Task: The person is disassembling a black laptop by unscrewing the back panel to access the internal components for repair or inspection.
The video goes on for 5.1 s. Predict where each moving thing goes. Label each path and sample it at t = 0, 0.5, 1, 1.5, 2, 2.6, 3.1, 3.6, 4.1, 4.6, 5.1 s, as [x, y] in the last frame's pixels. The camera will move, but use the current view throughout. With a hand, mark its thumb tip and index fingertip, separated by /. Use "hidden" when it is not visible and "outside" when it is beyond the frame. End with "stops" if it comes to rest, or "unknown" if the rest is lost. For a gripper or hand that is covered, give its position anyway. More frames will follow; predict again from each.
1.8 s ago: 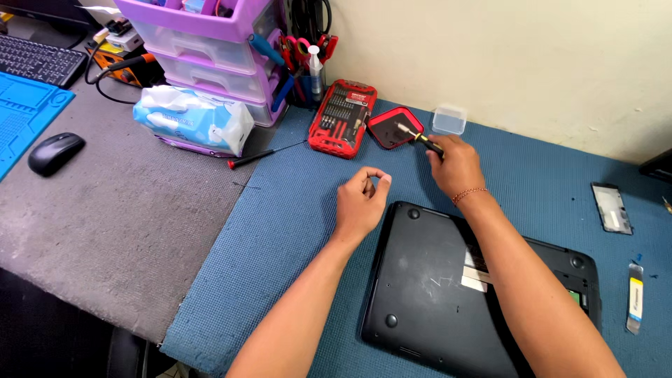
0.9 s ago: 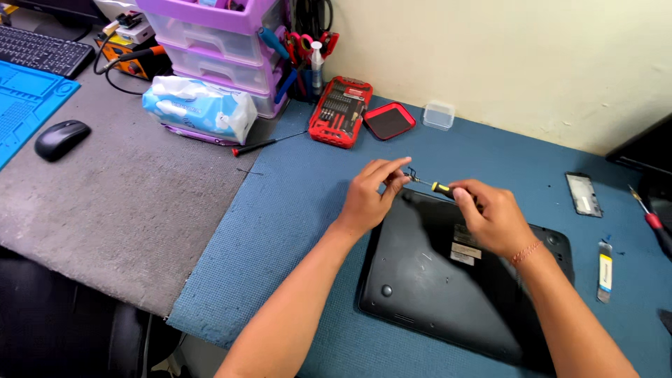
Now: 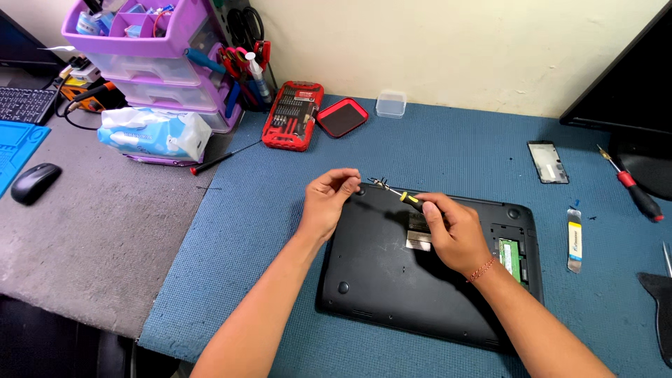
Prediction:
yellow and black screwdriver: [413, 201] [408, 205] [409, 205] [410, 206] [412, 209] [412, 211] [413, 211] [451, 182] [368, 132] [363, 149] [358, 153]
bunch of small black screws: [380, 183] [374, 189] [375, 189] [377, 190] [377, 191] [373, 192] [373, 194] [400, 185] [331, 165] [320, 177] [319, 181]
left hand: [357, 177]/[357, 170] [362, 183]/[360, 177] [360, 181]/[358, 174] [364, 184]/[362, 175] [367, 184]/[364, 177] [366, 189]/[366, 177] [361, 187]/[362, 181] [349, 206]/[346, 173] [342, 203]/[344, 174] [336, 220]/[342, 169] [334, 215]/[345, 177]
right hand: [430, 206]/[416, 202] [429, 211]/[411, 204] [430, 210]/[411, 205] [426, 210]/[411, 205] [417, 226]/[414, 203] [413, 222]/[409, 203] [411, 222]/[408, 203] [453, 187]/[451, 176] [363, 137]/[366, 121] [361, 154]/[361, 140] [354, 159]/[356, 145]

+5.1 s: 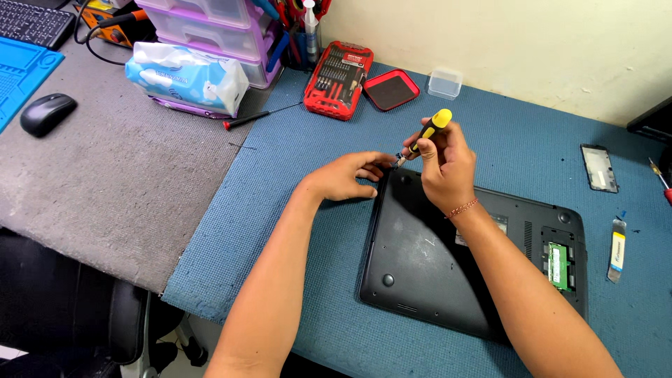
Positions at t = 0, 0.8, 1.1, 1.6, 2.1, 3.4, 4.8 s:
yellow and black screwdriver: [426, 133] [413, 132] [419, 135] [414, 143] [413, 140] [416, 142] [412, 137]
left hand: [378, 195]/[394, 157] [440, 135]/[434, 106] [444, 152]/[444, 77] [438, 132]/[447, 91] [431, 120]/[452, 102] [440, 144]/[446, 91] [426, 122]/[456, 103]
right hand: [422, 139]/[425, 123] [400, 148]/[418, 133] [405, 152]/[414, 149] [398, 153]/[414, 144] [403, 152]/[410, 139] [400, 155]/[416, 145] [401, 153]/[408, 146]

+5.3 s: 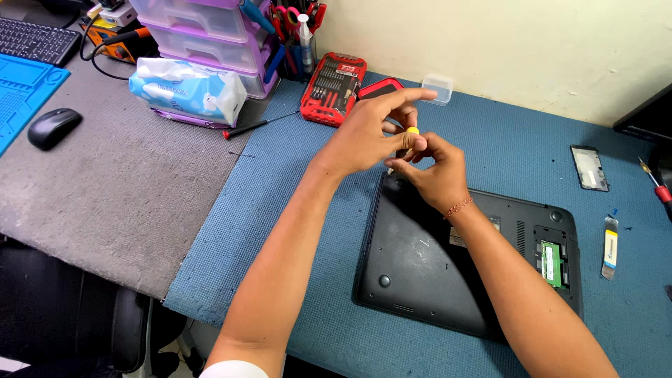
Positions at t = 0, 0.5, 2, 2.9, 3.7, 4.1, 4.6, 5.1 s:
yellow and black screwdriver: [405, 146] [407, 143] [501, 178] [505, 194] [499, 200] [554, 164] [500, 151] [489, 154]
bunch of small black screws: [393, 167] [392, 168] [456, 178] [451, 190] [449, 190] [492, 180] [470, 180] [461, 183]
left hand: [427, 143]/[432, 97] [418, 127]/[438, 96] [421, 169]/[421, 167] [422, 180]/[425, 179] [424, 178]/[426, 179] [440, 200]/[433, 167] [434, 211]/[425, 181] [432, 210]/[425, 188]
right hand: [386, 160]/[405, 151] [390, 158]/[397, 148] [498, 170]/[496, 170] [496, 189]/[507, 187] [481, 197]/[503, 193] [553, 163]/[547, 154] [483, 157]/[493, 140] [472, 164]/[484, 144]

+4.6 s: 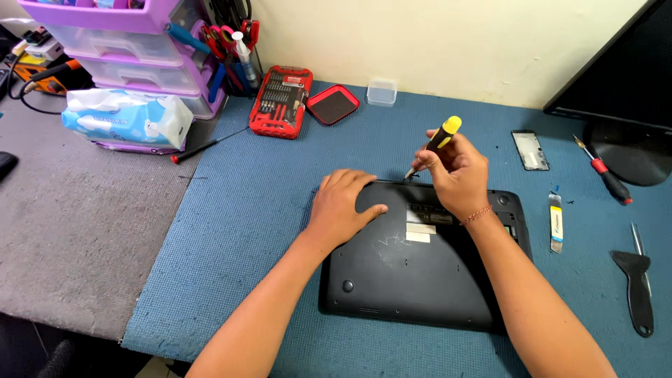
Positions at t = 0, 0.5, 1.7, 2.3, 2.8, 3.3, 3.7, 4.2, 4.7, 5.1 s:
yellow and black screwdriver: [436, 143] [427, 147] [413, 154] [424, 158] [420, 157] [460, 131] [523, 136] [493, 150] stops
bunch of small black screws: [413, 174] [406, 178] [403, 181] hidden hidden [427, 168] [491, 174] [476, 184] stops
left hand: [385, 208]/[374, 179] [384, 207]/[376, 186] [417, 135]/[438, 128] [445, 155]/[454, 109] [430, 143]/[456, 122] [426, 130]/[437, 98] [436, 203]/[440, 191] [450, 216]/[447, 200] [446, 219]/[453, 195] [447, 218]/[455, 195]
right hand: [421, 151]/[428, 133] [413, 159]/[422, 138] [412, 164]/[414, 147] [405, 171]/[421, 156] [405, 175]/[411, 160] [444, 138]/[449, 128] [505, 146]/[516, 129] [477, 164]/[487, 147] stops

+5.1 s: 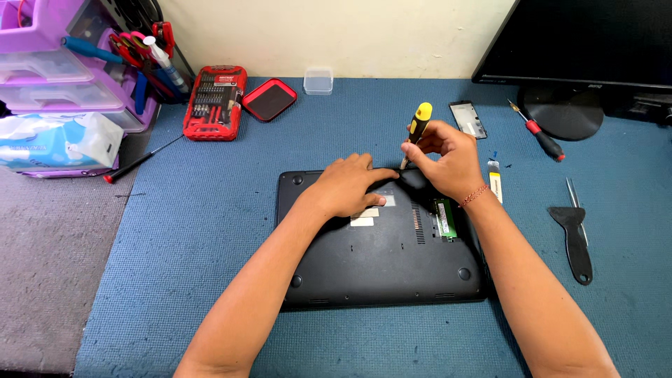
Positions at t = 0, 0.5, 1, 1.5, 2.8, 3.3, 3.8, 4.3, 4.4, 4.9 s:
yellow and black screwdriver: [416, 130] [411, 140] [420, 137] [425, 140] [424, 131] [420, 137] [430, 138] [420, 138] stops
left hand: [386, 200]/[392, 176] [388, 188]/[383, 167] [436, 137]/[435, 127] [435, 129]/[452, 112] [406, 129]/[423, 105] [418, 131]/[428, 106] [440, 138]/[441, 119] [437, 137]/[440, 119] [429, 133]/[438, 115] [429, 133]/[444, 110]
right hand: [404, 146]/[411, 127] [396, 158]/[408, 143] [402, 161]/[417, 143] [413, 160]/[413, 142] [411, 148]/[417, 137] [407, 157]/[411, 147] [413, 161]/[415, 156] [410, 159]/[415, 154] [405, 162]/[410, 152] [411, 156]/[413, 134]

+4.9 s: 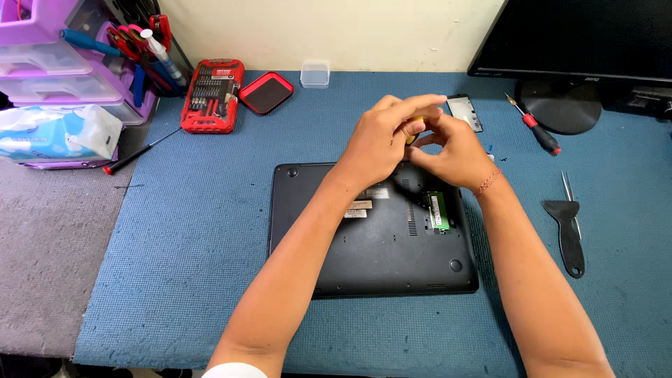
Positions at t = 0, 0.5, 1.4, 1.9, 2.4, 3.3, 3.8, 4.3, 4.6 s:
yellow and black screwdriver: [413, 133] [412, 131] [415, 131] [422, 122] [420, 122] [419, 123] [418, 122] [419, 131] [414, 129]
left hand: [419, 124]/[433, 102] [416, 114]/[430, 82] [430, 126]/[428, 86] [434, 122]/[423, 80] [427, 120]/[427, 84] [427, 124]/[432, 88] [427, 123]/[433, 87] [422, 123]/[440, 101] [434, 139]/[418, 117]
right hand: [403, 148]/[405, 126] [403, 145]/[404, 127] [402, 148]/[413, 137] [413, 133]/[417, 132] [404, 138]/[412, 134] [404, 137]/[409, 129] [403, 136]/[407, 129] [407, 149]/[404, 133] [398, 150]/[405, 134]

